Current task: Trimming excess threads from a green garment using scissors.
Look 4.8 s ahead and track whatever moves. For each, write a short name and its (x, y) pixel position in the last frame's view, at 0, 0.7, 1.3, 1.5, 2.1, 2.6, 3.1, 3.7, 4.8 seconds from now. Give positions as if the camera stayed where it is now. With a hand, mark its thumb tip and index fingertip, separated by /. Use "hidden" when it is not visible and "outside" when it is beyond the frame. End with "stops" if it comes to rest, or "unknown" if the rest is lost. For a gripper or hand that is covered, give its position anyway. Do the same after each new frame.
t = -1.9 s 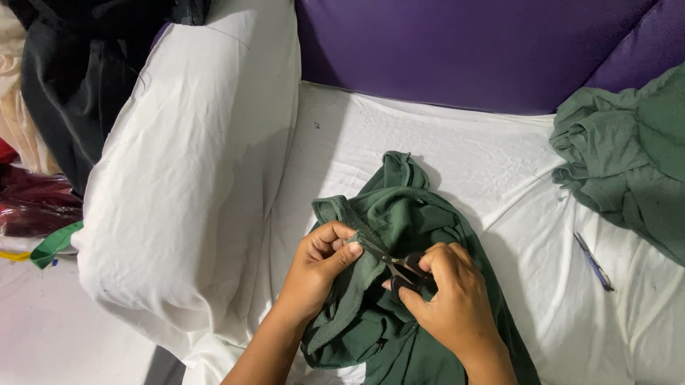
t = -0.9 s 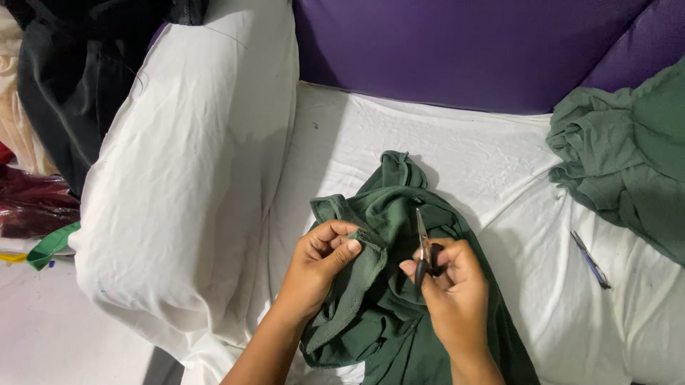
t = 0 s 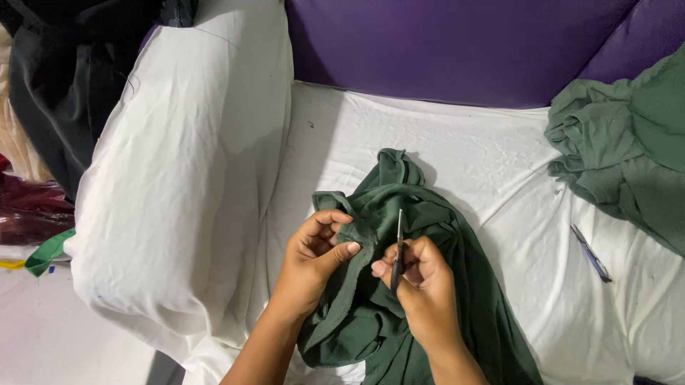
black-handled scissors: (399, 248) (398, 242) (388, 275) (389, 274) (391, 274) (396, 259) (399, 255) (405, 231) (409, 251)
left hand: (358, 247)/(349, 221) (370, 264)/(352, 241) (364, 254)/(344, 234) (363, 253)/(343, 234) (362, 253)/(343, 233) (360, 251)/(340, 234) (361, 251)/(339, 233) (364, 254)/(347, 232) (357, 247)/(345, 228)
right hand: (378, 266)/(396, 265) (378, 265)/(405, 261) (383, 290)/(416, 286) (385, 286)/(416, 283) (386, 285)/(415, 286) (381, 281)/(414, 278) (392, 278)/(417, 280) (387, 244)/(413, 254) (395, 250)/(426, 260)

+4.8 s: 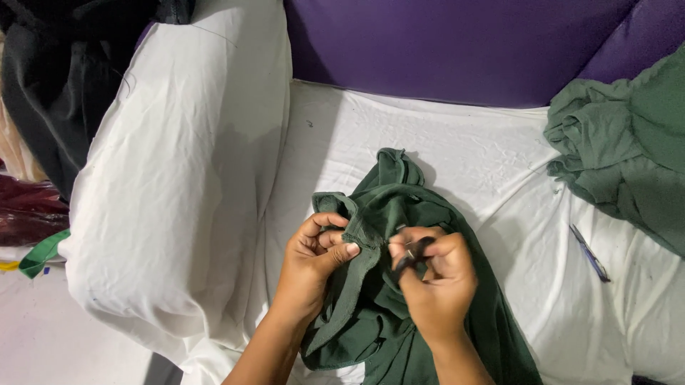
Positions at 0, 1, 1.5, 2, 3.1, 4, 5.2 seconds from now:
black-handled scissors: (409, 250) (398, 231) (422, 219) (408, 227) (449, 236) (418, 250) (414, 253)
left hand: (357, 247)/(344, 227) (363, 249)/(337, 233) (366, 257)/(339, 248) (357, 237)/(340, 235) (358, 239)/(355, 246) (366, 252)/(361, 239) (366, 256)/(364, 240)
right hand: (395, 249)/(426, 260) (378, 247)/(402, 255) (396, 234)/(416, 241) (384, 239)/(404, 243) (419, 240)/(430, 246) (397, 257)/(423, 265) (395, 254)/(425, 261)

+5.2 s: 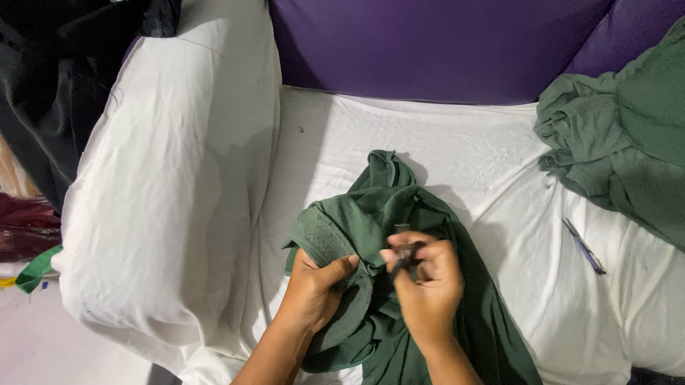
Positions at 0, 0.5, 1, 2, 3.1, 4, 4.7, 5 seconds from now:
black-handled scissors: (405, 253) (403, 263) (382, 235) (470, 242) (416, 288) (452, 223) (442, 237) (387, 242)
left hand: (357, 258)/(355, 242) (368, 259)/(373, 259) (352, 247)/(329, 278) (357, 252)/(319, 281) (312, 227)/(323, 222) (345, 255)/(312, 272) (345, 258)/(315, 268) (352, 262)/(344, 269)
right hand: (386, 255)/(415, 261) (385, 260)/(413, 266) (367, 244)/(390, 249) (452, 240)/(467, 258) (398, 287)/(423, 295) (430, 224)/(449, 241) (417, 234)/(433, 234) (380, 241)/(401, 251)

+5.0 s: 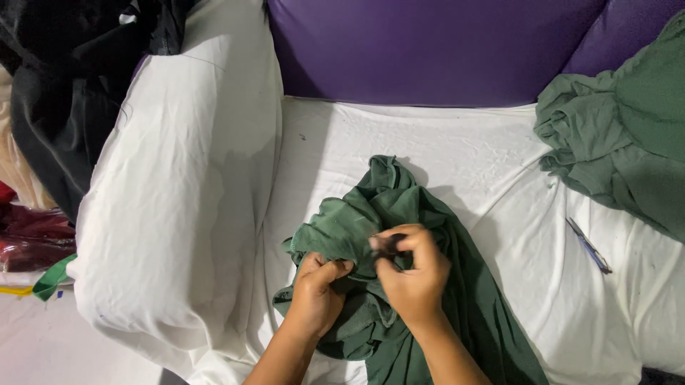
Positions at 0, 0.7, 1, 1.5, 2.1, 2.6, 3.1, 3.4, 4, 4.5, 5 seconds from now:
black-handled scissors: (385, 245) (413, 223) (468, 239) (445, 232) (374, 253) (382, 255) (377, 261) (433, 233) (374, 227) (434, 241) (382, 256)
left hand: (352, 266)/(344, 272) (341, 242)/(353, 265) (323, 235)/(337, 226) (329, 233)/(335, 237) (338, 238)/(344, 246) (338, 237)/(349, 240) (348, 244)/(352, 253) (346, 252)/(337, 260) (352, 253)/(354, 251) (319, 248)/(330, 249) (337, 236)/(344, 247)
right hand: (379, 244)/(398, 253) (395, 232)/(414, 240) (436, 239)/(449, 256) (424, 237)/(445, 248) (372, 255)/(396, 261) (376, 259)/(401, 265) (380, 262)/(386, 268) (418, 237)/(441, 256) (367, 236)/(384, 234) (414, 243)/(440, 254) (389, 256)/(400, 266)

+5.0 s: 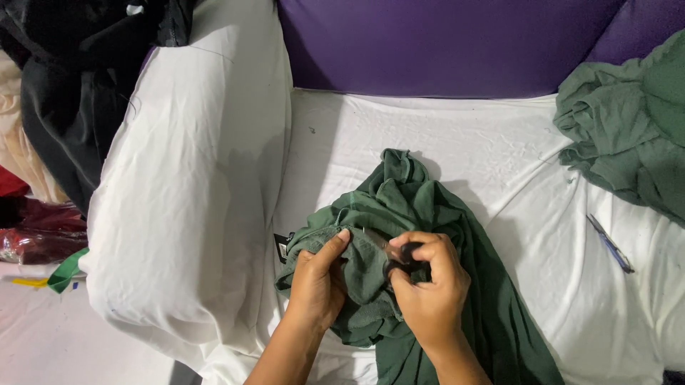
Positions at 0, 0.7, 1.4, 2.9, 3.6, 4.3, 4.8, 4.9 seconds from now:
black-handled scissors: (394, 253) (442, 241) (435, 236) (421, 233) (406, 230) (386, 249) (444, 207) (444, 209)
left hand: (347, 232)/(355, 244) (358, 242)/(342, 259) (362, 245)/(359, 245) (342, 245)/(350, 250) (356, 239)/(354, 229) (360, 239)/(362, 234) (341, 230)/(368, 243) (335, 230)/(364, 248)
right hand: (401, 254)/(413, 264) (422, 242)/(445, 253) (407, 241)/(422, 246) (409, 235)/(432, 246) (389, 239)/(414, 246) (372, 255)/(402, 256) (420, 218)/(433, 221) (420, 220)/(432, 224)

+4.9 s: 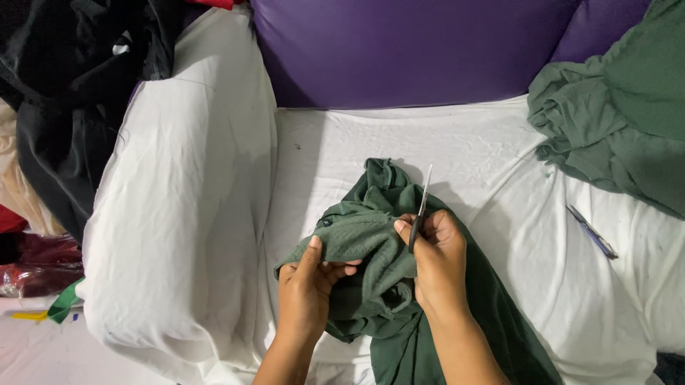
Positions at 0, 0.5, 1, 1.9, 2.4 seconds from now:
black-handled scissors: (421, 211) (401, 233) (388, 248) (386, 248) (382, 235)
left hand: (318, 239)/(348, 254) (339, 251)/(335, 240) (356, 248)/(335, 233) (329, 237)/(298, 212) (351, 245)/(319, 216)
right hand: (400, 223)/(411, 226) (385, 247)/(402, 254) (376, 254)/(402, 261) (372, 258)/(397, 263) (368, 245)/(393, 248)

